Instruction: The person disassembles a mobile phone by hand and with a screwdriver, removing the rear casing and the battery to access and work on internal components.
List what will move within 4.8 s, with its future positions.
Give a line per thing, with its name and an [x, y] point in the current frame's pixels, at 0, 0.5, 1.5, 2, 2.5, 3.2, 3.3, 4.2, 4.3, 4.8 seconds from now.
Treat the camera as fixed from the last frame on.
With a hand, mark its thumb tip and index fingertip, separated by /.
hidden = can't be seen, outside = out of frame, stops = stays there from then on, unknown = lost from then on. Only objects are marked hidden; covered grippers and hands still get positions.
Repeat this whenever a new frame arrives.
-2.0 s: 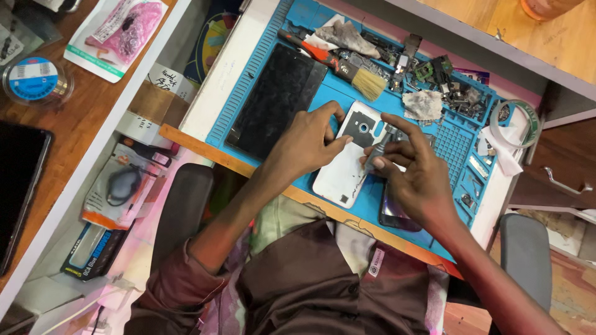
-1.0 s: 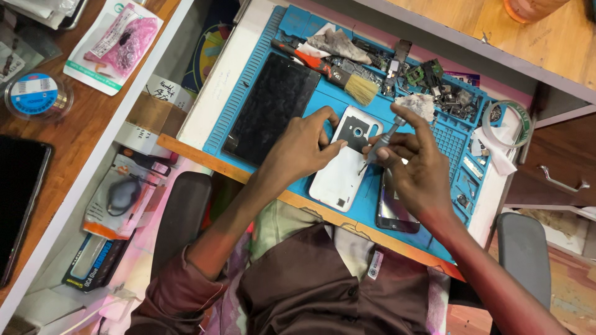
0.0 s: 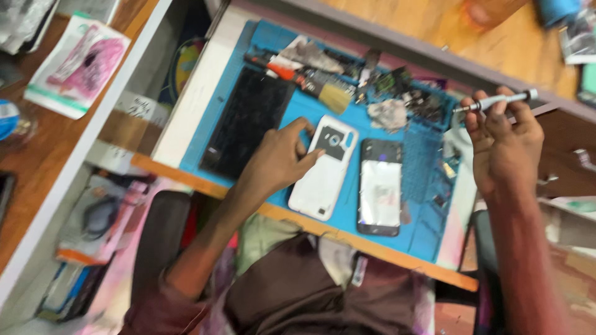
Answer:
silver precision screwdriver: [496, 101] [528, 112] [510, 113] [417, 170] [420, 174] [414, 179] stops
purple phone back cover with white inside: [323, 168] [323, 167] [322, 168] [318, 140] [329, 141] [293, 131] [295, 131] [326, 160] [327, 160] [331, 163]
left hand: [320, 156]/[309, 139] [321, 153]/[310, 137] [321, 156]/[308, 137] [319, 134]/[317, 107] [328, 163]/[336, 107] [288, 112]/[303, 88] [292, 113]/[307, 90] [323, 146]/[329, 105] [326, 148]/[328, 104] [327, 151]/[331, 104]
right hand: [501, 105]/[499, 96] [527, 106]/[539, 105] [500, 115]/[499, 116] [407, 171]/[422, 171] [410, 171]/[430, 171] [322, 201]/[304, 184] [312, 199]/[304, 184] [333, 152]/[343, 153] [336, 151]/[343, 151] [345, 149]/[342, 154]

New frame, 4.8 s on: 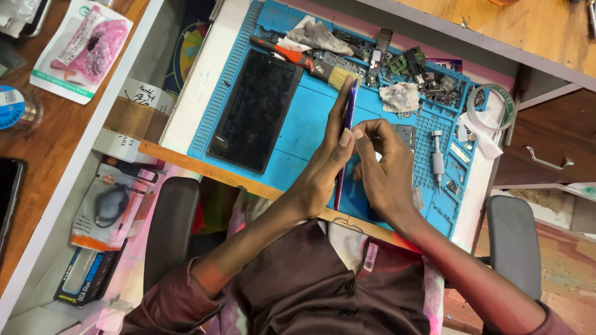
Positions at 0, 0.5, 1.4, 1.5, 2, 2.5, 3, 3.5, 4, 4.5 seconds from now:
purple phone back cover with white inside: [346, 144] [362, 143] [349, 147] [349, 147] [343, 147] [332, 142] [342, 143] [347, 151] [359, 150] [368, 141]
phone body with exposed battery: [400, 149] [400, 149] [400, 149] [400, 149] [400, 149] [391, 170] [404, 137] [368, 154] [370, 151] [369, 140]
left hand: [343, 131]/[345, 82] [357, 137]/[354, 87] [356, 169]/[342, 91] [357, 170]/[348, 86] [350, 159]/[337, 87] [341, 148]/[319, 82] [350, 152]/[326, 88] [363, 143]/[342, 93] [337, 146]/[347, 88] [357, 146]/[358, 134]
right hand: [358, 131]/[355, 136] [356, 135]/[361, 121] [363, 128]/[361, 117] [363, 129]/[360, 118] [391, 127]/[402, 122] [373, 177]/[417, 157] [412, 136]/[435, 108] [368, 150]/[384, 112] [362, 153]/[365, 120] [395, 145]/[402, 130]

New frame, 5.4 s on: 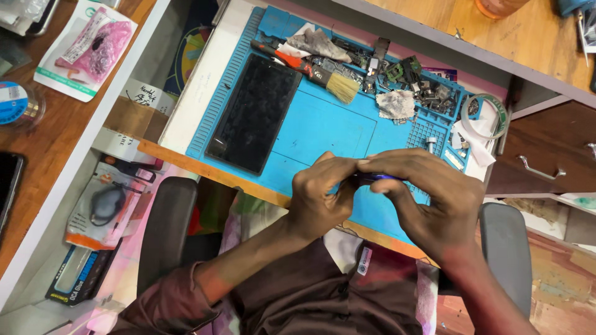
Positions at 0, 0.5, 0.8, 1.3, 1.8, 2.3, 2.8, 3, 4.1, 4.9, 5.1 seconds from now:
purple phone back cover with white inside: [372, 179] [361, 142] [369, 153] [322, 125] [321, 123] [326, 119] [373, 159] [376, 167] [350, 189] [389, 172] [390, 171]
phone body with exposed battery: [372, 176] [370, 142] [367, 154] [323, 127] [323, 124] [322, 123] [375, 156] [377, 165] [331, 186] [341, 158] [337, 155]
left hand: [356, 173]/[364, 165] [355, 145]/[348, 140] [364, 163]/[356, 152] [317, 141]/[303, 116] [310, 142]/[294, 113] [322, 125]/[316, 119] [358, 158]/[367, 123] [390, 204]/[376, 137] [387, 199]/[379, 161] [374, 184]/[370, 163] [379, 181]/[376, 163]
right hand: [378, 174]/[374, 166] [400, 134]/[384, 122] [402, 126]/[390, 138] [368, 159]/[364, 146] [357, 163]/[356, 150] [375, 143]/[374, 114] [401, 165]/[385, 148] [397, 171]/[384, 158] [375, 186]/[362, 183] [403, 175]/[395, 166] [402, 171]/[396, 168]

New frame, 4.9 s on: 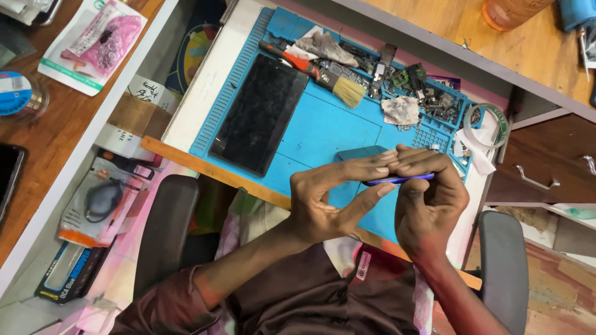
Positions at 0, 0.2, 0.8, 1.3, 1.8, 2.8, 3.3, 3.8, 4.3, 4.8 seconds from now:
purple phone back cover with white inside: [399, 180] [400, 179] [391, 155] [356, 157] [356, 172] [378, 190] [370, 143] [366, 151] [453, 168] hidden
phone body with exposed battery: [382, 167] [381, 165] [391, 153] [356, 156] [362, 169] [377, 170] [370, 143] [366, 151] [453, 168] hidden
left hand: [383, 192]/[381, 170] [389, 189]/[387, 171] [344, 154]/[360, 142] [345, 147]/[341, 148] [340, 156]/[347, 155] [337, 167]/[358, 162] [344, 156]/[339, 129] [361, 174]/[359, 165] [371, 174]/[377, 160] [374, 160]/[373, 163]
right hand: [414, 184]/[404, 174] [413, 180]/[404, 176] [407, 159]/[392, 144] [386, 172]/[383, 153] [390, 181]/[385, 161] [403, 190]/[383, 181] [396, 175]/[395, 162] [391, 184]/[390, 173] [414, 200]/[408, 185] [430, 202]/[425, 185]

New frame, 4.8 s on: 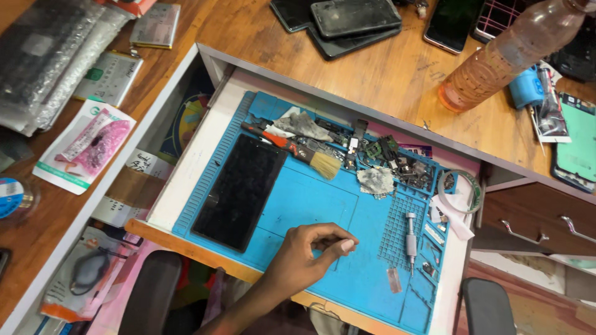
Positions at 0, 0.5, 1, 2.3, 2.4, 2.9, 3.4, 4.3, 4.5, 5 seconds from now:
black phone with sticker on back: [356, 16] [356, 16] [356, 16] [350, 47] [364, 74] [298, 225] [315, 231] [346, 252] [351, 249] [321, 266]
crumpled white cleaning cloth: [375, 181] [375, 181] [375, 181] [375, 181] [375, 181] [370, 184] [359, 192] [338, 206] [334, 214] [344, 229]
left hand: [352, 244]/[354, 244] [350, 242]/[352, 243] [351, 244]/[351, 245] [338, 229]/[340, 215] [323, 220]/[317, 180] [317, 226]/[299, 192] [334, 239]/[282, 173] [318, 218]/[365, 243] [305, 218]/[364, 227] [305, 213]/[350, 224]
right hand: [416, 277]/[412, 256] [433, 268]/[430, 245] [444, 225]/[443, 199] [368, 79]/[363, 42] [379, 113]/[345, 99] [367, 194]/[366, 178] [355, 219]/[324, 214] [356, 219]/[340, 202] [358, 232]/[343, 212] [319, 259]/[314, 269]

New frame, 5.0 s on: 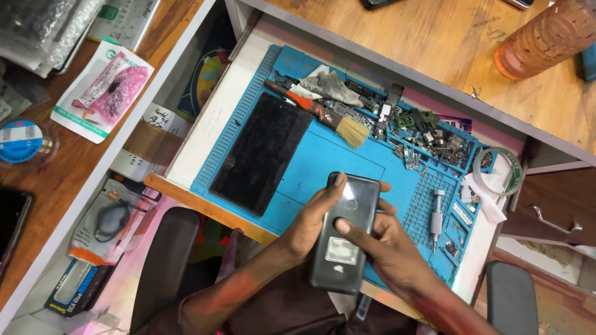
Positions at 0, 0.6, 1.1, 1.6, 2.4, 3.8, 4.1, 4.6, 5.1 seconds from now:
black phone with sticker on back: [345, 233] [328, 188] [360, 238] [353, 236] [321, 245] [382, 239] [363, 211] [343, 190] [345, 188]
crumpled white cleaning cloth: [371, 196] [381, 215] [362, 202] [338, 187] [415, 166] [389, 145] stops
left hand: [334, 176]/[381, 191] [295, 153]/[322, 133] [369, 214]/[352, 165] [386, 242]/[327, 143] [313, 179]/[315, 166] [370, 243]/[393, 202] [357, 206]/[375, 180] [340, 182]/[347, 186] [359, 203]/[354, 166]
right hand: [343, 225]/[336, 234] [369, 216]/[362, 209] [379, 203]/[359, 186] [408, 209]/[350, 209] [411, 185]/[406, 159] [423, 189]/[397, 194] [412, 240]/[427, 236] [405, 255]/[418, 246] [427, 246]/[442, 225]

